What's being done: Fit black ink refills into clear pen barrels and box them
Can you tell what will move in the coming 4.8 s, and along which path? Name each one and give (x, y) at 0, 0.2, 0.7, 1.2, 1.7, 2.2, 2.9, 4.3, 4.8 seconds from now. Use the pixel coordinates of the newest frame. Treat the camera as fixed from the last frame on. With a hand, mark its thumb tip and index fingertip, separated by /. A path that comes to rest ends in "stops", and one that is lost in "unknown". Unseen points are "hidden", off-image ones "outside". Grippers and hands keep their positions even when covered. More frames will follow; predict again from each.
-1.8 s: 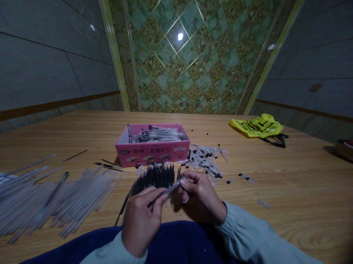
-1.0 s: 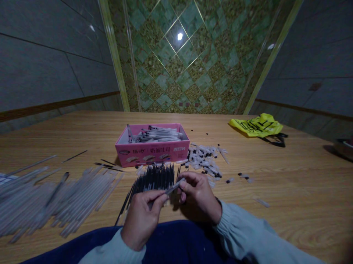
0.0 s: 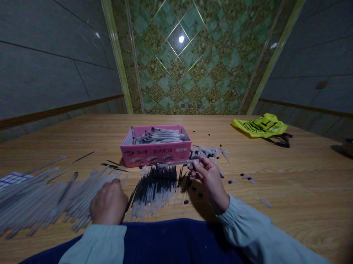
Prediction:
clear pen with black refill: (176, 163) (181, 139) hidden hidden hidden hidden hidden hidden hidden
clear pen barrel: hidden hidden (135, 168) (152, 180) (153, 182) (149, 180) stops
left hand: (121, 188)/(121, 187) (121, 192)/(123, 190) (143, 175)/(144, 175) (160, 180)/(156, 180) (157, 182)/(155, 182) (153, 179)/(153, 180) (152, 179)/(153, 180) (146, 179)/(146, 178) (148, 180)/(148, 178)
right hand: (195, 161)/(193, 159) (194, 138)/(195, 137) (182, 151)/(179, 151) (197, 187)/(195, 186) (171, 196)/(175, 189) (182, 183)/(179, 183) (176, 193)/(173, 193) (192, 169)/(189, 168) (204, 187)/(198, 184)

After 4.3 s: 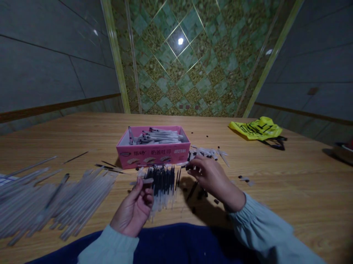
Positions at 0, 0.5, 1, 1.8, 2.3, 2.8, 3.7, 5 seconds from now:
clear pen barrel: (146, 181) (147, 182) (145, 182) (147, 184) (147, 185) (149, 186) stops
small black end plug: hidden hidden (176, 184) (170, 185) (170, 188) (170, 189) stops
left hand: (143, 182)/(143, 181) (144, 183)/(145, 181) (145, 183)/(145, 181) (149, 184)/(149, 184) (153, 184)/(151, 187) (158, 183)/(152, 186) (161, 186)/(157, 189) (161, 188)/(157, 188)
right hand: (191, 171)/(188, 171) (203, 190)/(197, 187) (179, 187)/(178, 184) (171, 191)/(171, 186) (170, 193)/(172, 187) (170, 194)/(173, 188) (170, 191)/(174, 188) (173, 185)/(174, 202)

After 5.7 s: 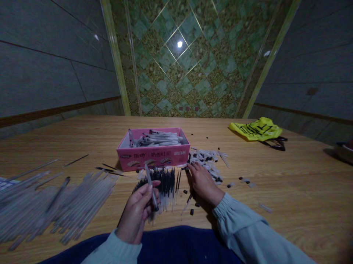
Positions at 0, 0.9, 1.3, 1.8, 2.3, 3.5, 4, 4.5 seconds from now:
clear pen barrel: (151, 186) (154, 188) (161, 194) (165, 193) (167, 192) (168, 195) (166, 179) (164, 180)
clear pen cap: hidden hidden (181, 175) (185, 172) (183, 176) (180, 184) (183, 174) (182, 175)
left hand: (156, 186)/(158, 183) (158, 186)/(161, 185) (164, 190)/(168, 194) (166, 194)/(170, 200) (166, 192)/(169, 201) (166, 197)/(164, 213) (141, 184)/(140, 183) (118, 198)/(119, 197)
right hand: (194, 177)/(186, 165) (186, 182)/(181, 181) (181, 175)/(177, 171) (188, 169)/(187, 172) (183, 175)/(182, 173) (184, 178)/(188, 188) (187, 169)/(189, 180) (186, 171)/(187, 180)

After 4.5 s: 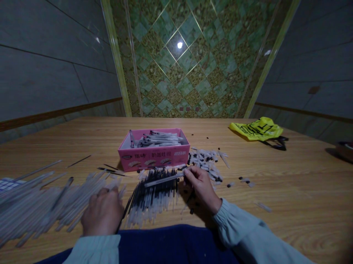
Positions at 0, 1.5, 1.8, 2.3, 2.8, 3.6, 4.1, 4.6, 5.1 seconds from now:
clear pen barrel: hidden (151, 189) (146, 186) (140, 186) (145, 186) (143, 182) (145, 183) stops
black ink refill: hidden hidden (175, 185) (161, 205) (164, 199) hidden hidden hidden hidden
small black end plug: hidden hidden hidden hidden hidden hidden hidden (183, 182) (167, 189)
left hand: (119, 198)/(120, 196) (158, 187)/(154, 184) (149, 186)/(149, 182) (137, 186)/(138, 181) (145, 185)/(147, 181) (140, 185)/(140, 181) (143, 186)/(143, 181) (143, 186)/(144, 182) (149, 185)/(150, 182)
right hand: (185, 171)/(187, 180) (177, 193)/(183, 192) (181, 188)/(182, 192) (178, 217)/(184, 220) (177, 209)/(183, 212) (191, 180)/(191, 180) (192, 181)/(190, 183) (188, 187)/(187, 185) (166, 193)/(166, 190)

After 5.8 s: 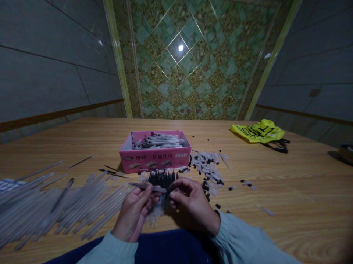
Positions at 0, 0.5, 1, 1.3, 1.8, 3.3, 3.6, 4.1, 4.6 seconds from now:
clear pen barrel: (148, 187) (148, 188) (149, 191) (149, 190) (149, 190) (156, 185) (157, 186) (163, 193) (166, 192)
clear pen cap: hidden hidden hidden hidden hidden hidden hidden (182, 173) (178, 180)
left hand: (156, 187)/(153, 186) (158, 188)/(153, 187) (162, 190)/(155, 188) (160, 189)/(154, 188) (159, 189)/(153, 187) (158, 189)/(160, 182) (160, 190)/(162, 184) (166, 196)/(169, 193) (163, 194)/(167, 203)
right hand: (169, 194)/(171, 190) (172, 195)/(170, 192) (172, 189)/(174, 202) (171, 192)/(173, 198) (172, 192)/(175, 205) (184, 182)/(185, 184) (185, 184)/(181, 180) (184, 172)/(182, 172) (180, 180)/(177, 176)

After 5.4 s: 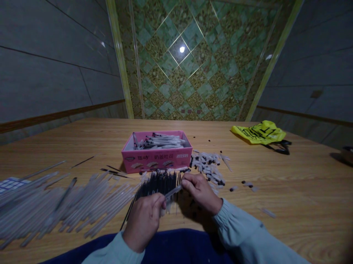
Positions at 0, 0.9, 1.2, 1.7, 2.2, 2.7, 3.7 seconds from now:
clear pen barrel: (168, 194) (187, 154) (176, 143) hidden hidden hidden hidden
clear pen barrel: hidden hidden (133, 180) (154, 191) (157, 193) (153, 188) (148, 168)
clear pen cap: (180, 187) (197, 157) hidden hidden hidden hidden hidden
left hand: (163, 197)/(164, 213) (126, 202)/(125, 206) (130, 185)/(132, 183) (158, 188)/(156, 184) (161, 189)/(158, 186) (155, 186)/(152, 183) (149, 166)/(148, 166)
right hand: (182, 181)/(190, 191) (198, 156)/(197, 160) (183, 138)/(185, 139) (192, 186)/(188, 186) (202, 198)/(196, 196) (203, 199)/(197, 196) (178, 190)/(174, 190)

